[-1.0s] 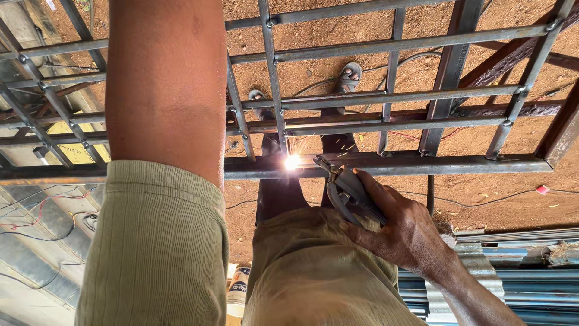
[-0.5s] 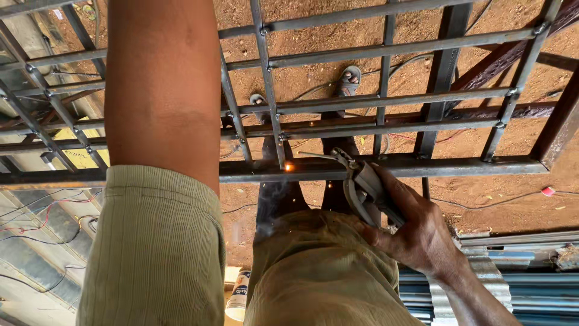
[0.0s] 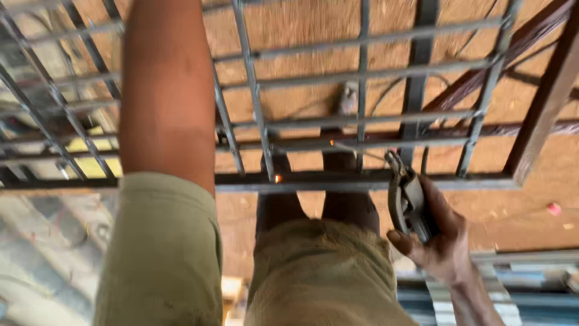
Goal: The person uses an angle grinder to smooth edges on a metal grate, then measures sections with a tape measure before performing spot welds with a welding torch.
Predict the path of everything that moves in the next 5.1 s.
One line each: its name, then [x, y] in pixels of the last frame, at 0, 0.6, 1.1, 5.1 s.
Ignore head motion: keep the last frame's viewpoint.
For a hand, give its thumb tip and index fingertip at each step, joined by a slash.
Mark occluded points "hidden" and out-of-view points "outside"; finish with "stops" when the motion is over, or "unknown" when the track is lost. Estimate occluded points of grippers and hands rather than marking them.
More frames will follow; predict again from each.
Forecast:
welding electrode holder: [407, 197] [458, 185] [539, 242] hidden
right hand: [394, 234]/[423, 182] [438, 196]/[470, 166] [500, 216]/[532, 210] unknown

